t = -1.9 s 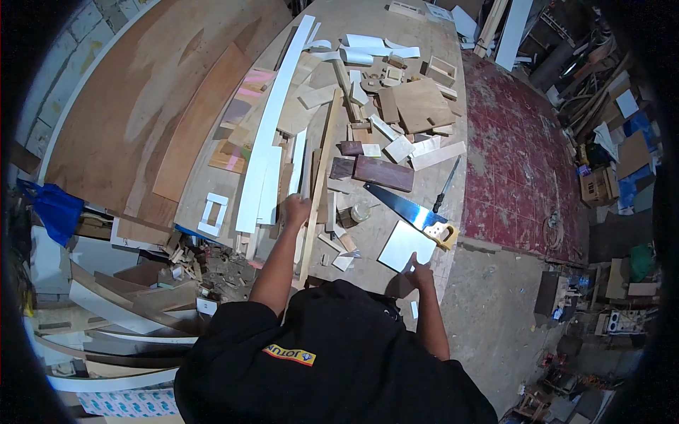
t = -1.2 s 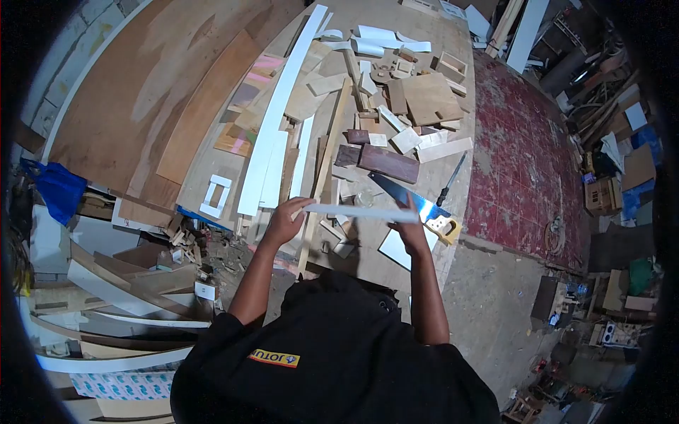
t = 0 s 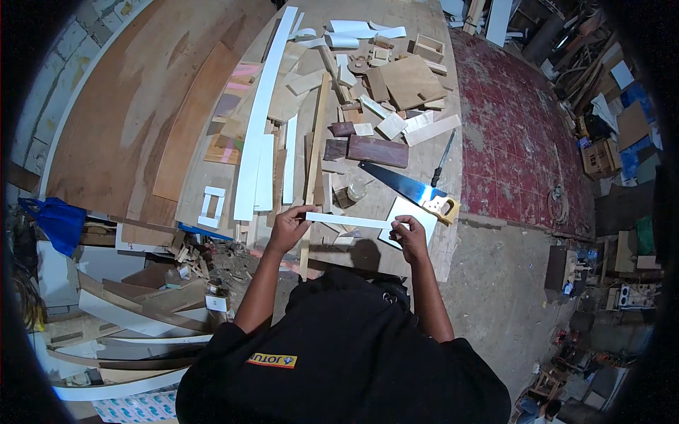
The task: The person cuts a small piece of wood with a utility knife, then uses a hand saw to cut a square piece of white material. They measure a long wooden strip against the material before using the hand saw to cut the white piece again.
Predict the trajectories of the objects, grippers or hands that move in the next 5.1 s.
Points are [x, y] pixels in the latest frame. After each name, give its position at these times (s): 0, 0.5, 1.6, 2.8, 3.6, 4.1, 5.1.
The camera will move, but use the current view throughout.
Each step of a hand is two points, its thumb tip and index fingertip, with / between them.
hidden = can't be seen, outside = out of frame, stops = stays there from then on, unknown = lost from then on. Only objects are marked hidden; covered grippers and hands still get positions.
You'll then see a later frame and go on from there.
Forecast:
short white-faced wood strip: [348, 220] [357, 220] [365, 205] [395, 242] [381, 234] [360, 229] [338, 215]
long pale wooden batten: [313, 172] [313, 172] [313, 172] [312, 170] [290, 156] stops
left hand: [310, 221]/[314, 207] [328, 223]/[332, 214] [313, 210]/[319, 202] [309, 237]/[297, 225] [288, 224]/[277, 212] [307, 228]/[302, 214] [297, 198]/[301, 200]
right hand: [394, 221]/[395, 218] [386, 235]/[392, 203] [422, 236]/[432, 206] [419, 262]/[419, 252] [402, 255]/[405, 247] [383, 249]/[385, 241] [373, 233]/[378, 229]

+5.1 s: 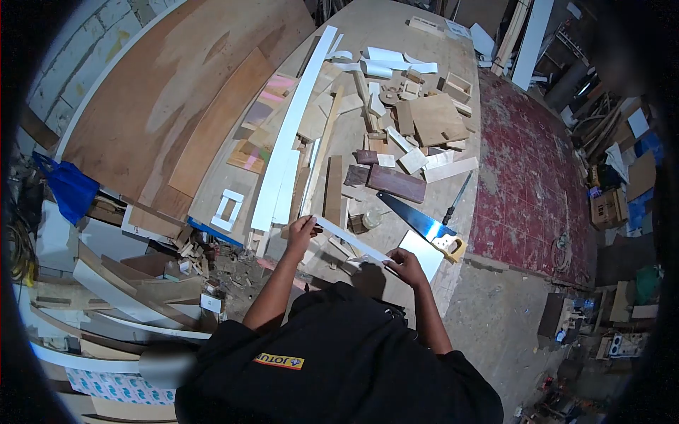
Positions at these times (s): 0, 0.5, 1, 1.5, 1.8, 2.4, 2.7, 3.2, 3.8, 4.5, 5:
short white-faced wood strip: [352, 240] [359, 248] [320, 239] [304, 216] [283, 188] [319, 202] stops
white square panel: [420, 255] [420, 255] [417, 259] [408, 263] [409, 264] [404, 275] [398, 276] [404, 258] [399, 253] stops
left hand: [315, 217]/[318, 219] [318, 235]/[319, 234] [280, 226]/[285, 226] [261, 209]/[266, 212] [245, 206]/[251, 207] [308, 233]/[304, 234] [307, 234]/[303, 232] [296, 230]/[289, 219] [304, 232]/[299, 220] [316, 241]/[312, 230] [321, 252]/[311, 228]
right hand: [383, 262]/[388, 258] [401, 258]/[400, 251] [410, 281]/[438, 263] [403, 285]/[420, 271] [406, 282]/[428, 258] [396, 292]/[431, 269] [405, 287]/[413, 288] [411, 271]/[413, 269] [398, 266]/[406, 264] [391, 264]/[400, 258] [392, 263]/[401, 257]

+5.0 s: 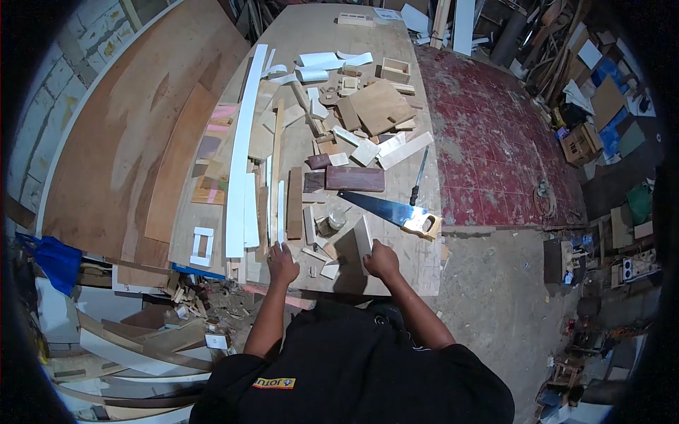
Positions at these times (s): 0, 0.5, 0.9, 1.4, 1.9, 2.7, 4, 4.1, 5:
white square panel: [363, 244] [365, 244] [383, 249] [396, 256] [393, 259] [394, 260] [404, 260] [403, 260] [387, 262]
left hand: [297, 264]/[282, 244] [299, 266]/[282, 243] [315, 270]/[296, 246] [383, 280]/[375, 260] [376, 273]/[364, 261] [382, 277]/[376, 268] [391, 276]/[385, 265] [391, 277]/[385, 265] [373, 281]/[368, 273]
right hand: [366, 256]/[374, 249] [369, 256]/[376, 248] [391, 257]/[396, 244] [415, 267]/[412, 258] [415, 267]/[411, 257] [416, 272]/[408, 250] [422, 239]/[417, 222] [419, 241]/[417, 223] [434, 252]/[438, 254]

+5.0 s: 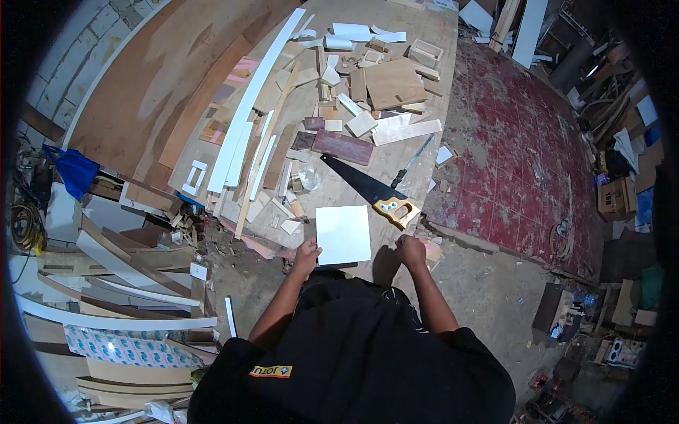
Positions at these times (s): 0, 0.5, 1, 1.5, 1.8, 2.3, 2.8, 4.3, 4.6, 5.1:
hand saw with yellow handle: [371, 189] [371, 189] [371, 189] [371, 189] [371, 189] [370, 187] [372, 189] [358, 242] stops
left hand: [321, 248]/[321, 239] [325, 233]/[328, 227] [330, 229]/[331, 224] [321, 234]/[324, 231] [320, 228]/[321, 221] [308, 234]/[307, 225] [325, 253]/[316, 233] [315, 234]/[316, 236] [316, 232]/[319, 234] [311, 224]/[311, 230]
right hand: [395, 241]/[401, 245] [369, 245]/[374, 222] [372, 241]/[372, 239] [376, 236]/[376, 235] [376, 229]/[377, 238] [386, 221]/[388, 212] [401, 221]/[408, 207] [403, 240]/[403, 236] stops

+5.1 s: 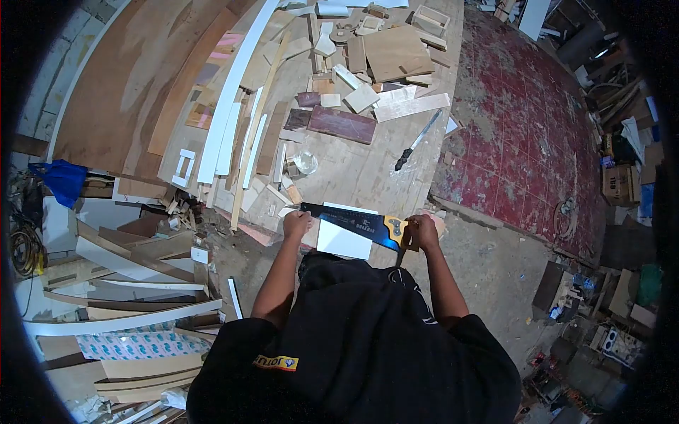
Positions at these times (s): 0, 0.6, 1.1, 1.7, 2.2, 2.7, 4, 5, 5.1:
left hand: [310, 211]/[310, 217] [306, 208]/[301, 214] [303, 206]/[304, 213] [318, 215]/[319, 197] stops

